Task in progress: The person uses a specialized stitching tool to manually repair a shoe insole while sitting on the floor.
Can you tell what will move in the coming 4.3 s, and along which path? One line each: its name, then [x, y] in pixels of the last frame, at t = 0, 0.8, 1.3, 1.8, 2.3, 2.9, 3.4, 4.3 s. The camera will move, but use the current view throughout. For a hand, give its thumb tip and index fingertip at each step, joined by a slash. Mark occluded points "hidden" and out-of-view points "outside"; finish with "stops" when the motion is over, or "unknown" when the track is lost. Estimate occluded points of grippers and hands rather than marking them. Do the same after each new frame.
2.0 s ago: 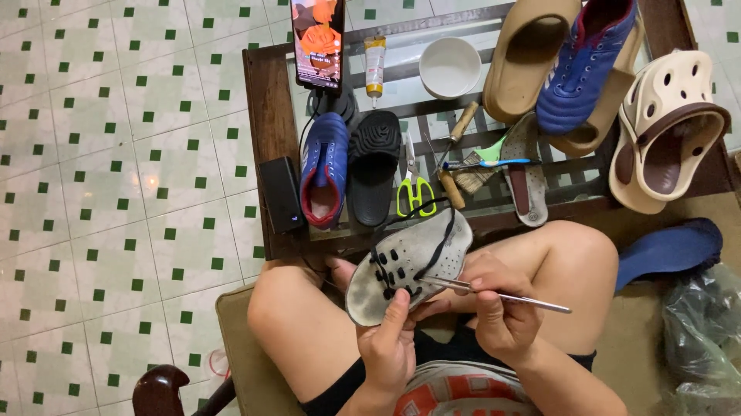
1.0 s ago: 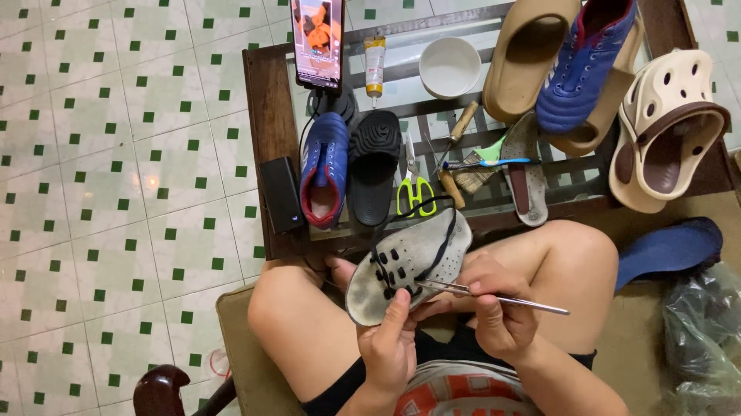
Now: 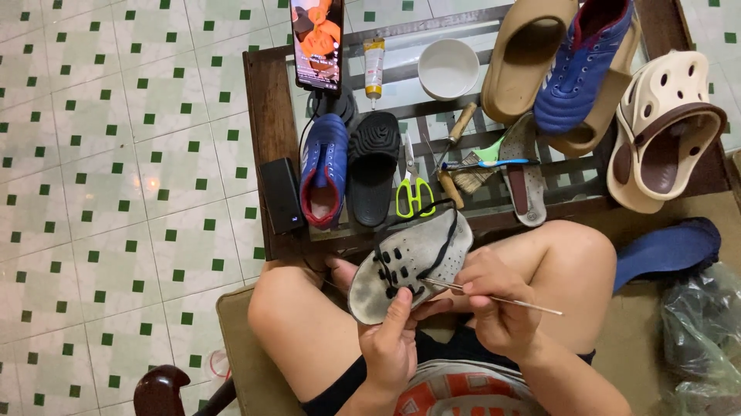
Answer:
right hand: [470, 300]/[466, 291] [477, 297]/[470, 288] [468, 298]/[464, 287] [478, 297]/[469, 286] [466, 300]/[466, 291] [479, 297]/[469, 288] [487, 297]/[474, 285] [467, 297]/[464, 293]

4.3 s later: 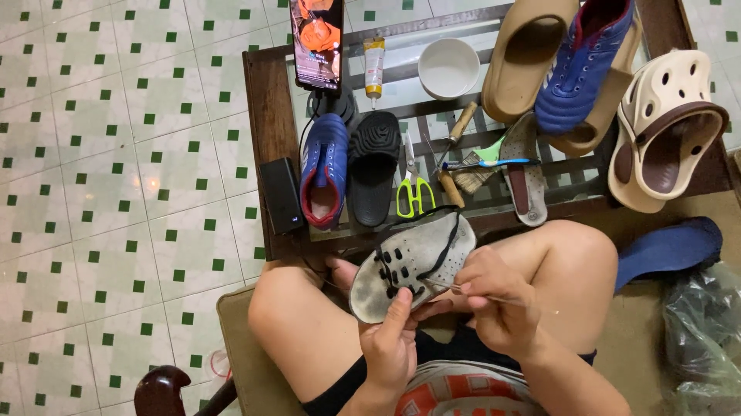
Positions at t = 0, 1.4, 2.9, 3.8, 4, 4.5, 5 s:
right hand: [467, 297]/[464, 293] [485, 296]/[478, 288] [475, 300]/[471, 291] [480, 300]/[474, 294] [479, 301]/[471, 292] [484, 298]/[480, 288] [477, 300]/[473, 291]

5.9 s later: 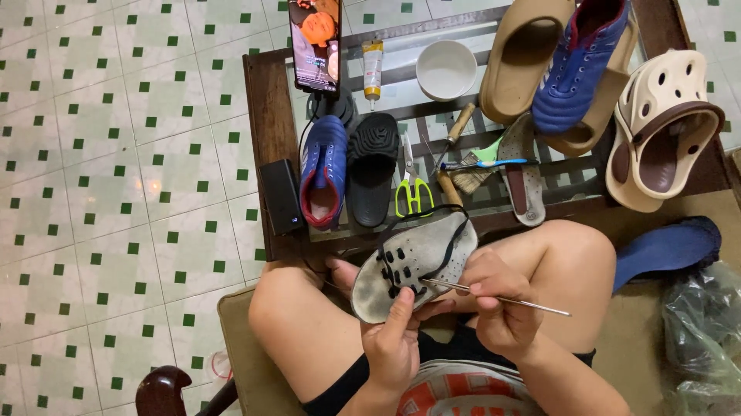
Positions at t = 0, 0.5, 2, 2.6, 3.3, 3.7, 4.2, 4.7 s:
grey insole threaded with black lace: [415, 263] [412, 263] [410, 265] [413, 272] [421, 283] [420, 279] stops
long metal tweezers: [497, 297] [494, 295] [493, 293] [502, 303] [509, 319] [511, 316] [504, 316] [501, 311]
left hand: [405, 294]/[406, 267] [406, 294]/[397, 260] [402, 295]/[400, 266] [406, 304]/[395, 269] [413, 314]/[425, 289] [408, 311]/[411, 276] [407, 307]/[410, 276] [409, 305]/[412, 276]
right hand: [477, 300]/[473, 291] [480, 300]/[473, 291] [480, 296]/[470, 287] [485, 309]/[478, 296] [486, 320]/[481, 312] [497, 321]/[489, 307] [487, 318]/[485, 306] [478, 312]/[477, 301]

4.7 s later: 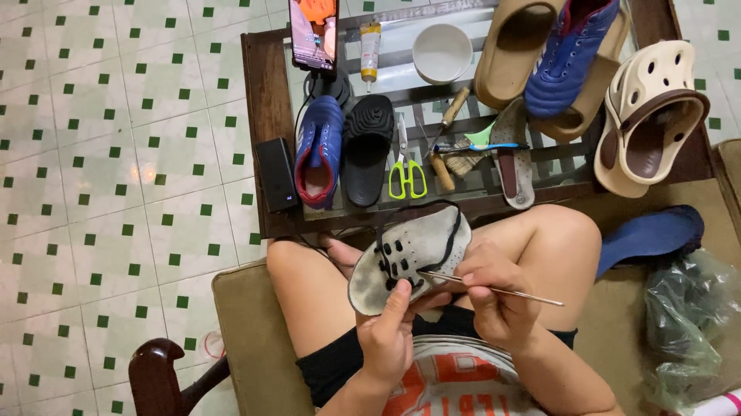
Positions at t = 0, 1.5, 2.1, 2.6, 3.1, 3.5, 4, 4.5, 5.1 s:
grey insole threaded with black lace: [409, 257] [415, 259] [363, 254] [553, 330] [375, 247] [384, 253] [407, 259] [414, 258] [391, 231]
long metal tweezers: [491, 288] [499, 295] [506, 218] [452, 159] [455, 176] [531, 263] [492, 293] [496, 293] [488, 245]
left hand: [402, 285]/[405, 257] [407, 291]/[407, 260] [354, 292]/[355, 255] [496, 339]/[506, 318] [363, 292]/[366, 255] [376, 291]/[398, 273] [401, 300]/[398, 263] [406, 296]/[402, 258] [383, 266]/[383, 235]
right hand: [469, 289]/[468, 279] [475, 294]/[476, 288] [484, 213]/[482, 207] [419, 164]/[423, 164] [451, 180]/[452, 171] [519, 257]/[515, 254] [478, 296]/[468, 284] [479, 297]/[473, 285] [494, 246]/[473, 246]

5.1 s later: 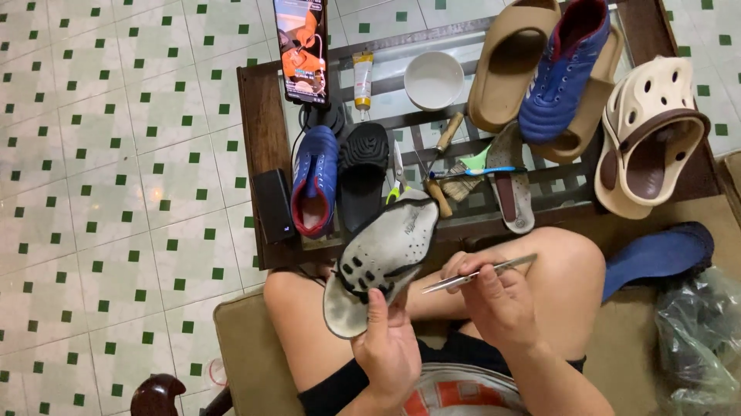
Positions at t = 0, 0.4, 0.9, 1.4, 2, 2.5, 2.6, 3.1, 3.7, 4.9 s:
grey insole threaded with black lace: [382, 260] [423, 228] [467, 208] [467, 208] [452, 223] [460, 230] [460, 230] [460, 230] [443, 241] [371, 257]
long metal tweezers: [479, 274] [472, 244] [513, 226] [523, 235] [509, 232] [514, 240] [520, 242] [511, 243] [500, 245] [464, 266]
left hand: [375, 295]/[376, 263] [397, 267]/[403, 242] [337, 139]/[294, 124] [365, 144]/[342, 112] [375, 274]/[407, 232] [350, 118]/[308, 104] [345, 106]/[306, 95] [370, 179]/[359, 150] [373, 300]/[408, 250] [376, 290]/[375, 263]
right hand: [485, 275]/[464, 274] [480, 244]/[465, 236] [520, 226]/[505, 219] [528, 235]/[513, 227] [515, 229]/[499, 226] [521, 236]/[504, 232] [527, 238]/[509, 233] [518, 239]/[500, 234] [505, 242]/[488, 239] [465, 266]/[448, 262]

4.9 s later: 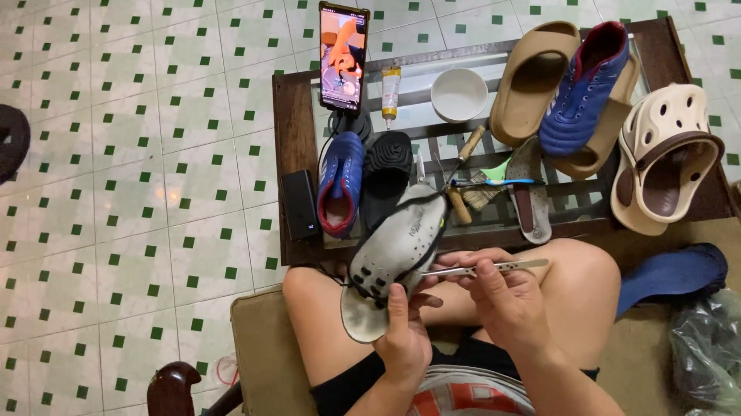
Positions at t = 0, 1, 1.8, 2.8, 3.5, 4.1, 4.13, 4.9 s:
grey insole threaded with black lace: [393, 257] [409, 269] [413, 279] stops
long metal tweezers: [484, 268] [482, 302] [490, 308] stops
left hand: [397, 288]/[395, 263] [410, 306]/[395, 271] [410, 315]/[395, 280] [405, 310]/[408, 277] [405, 308]/[412, 276] [405, 310]/[409, 277] stops
right hand: [485, 268]/[468, 263] [464, 303]/[452, 294] [466, 308]/[456, 299] [474, 305]/[463, 297] stops

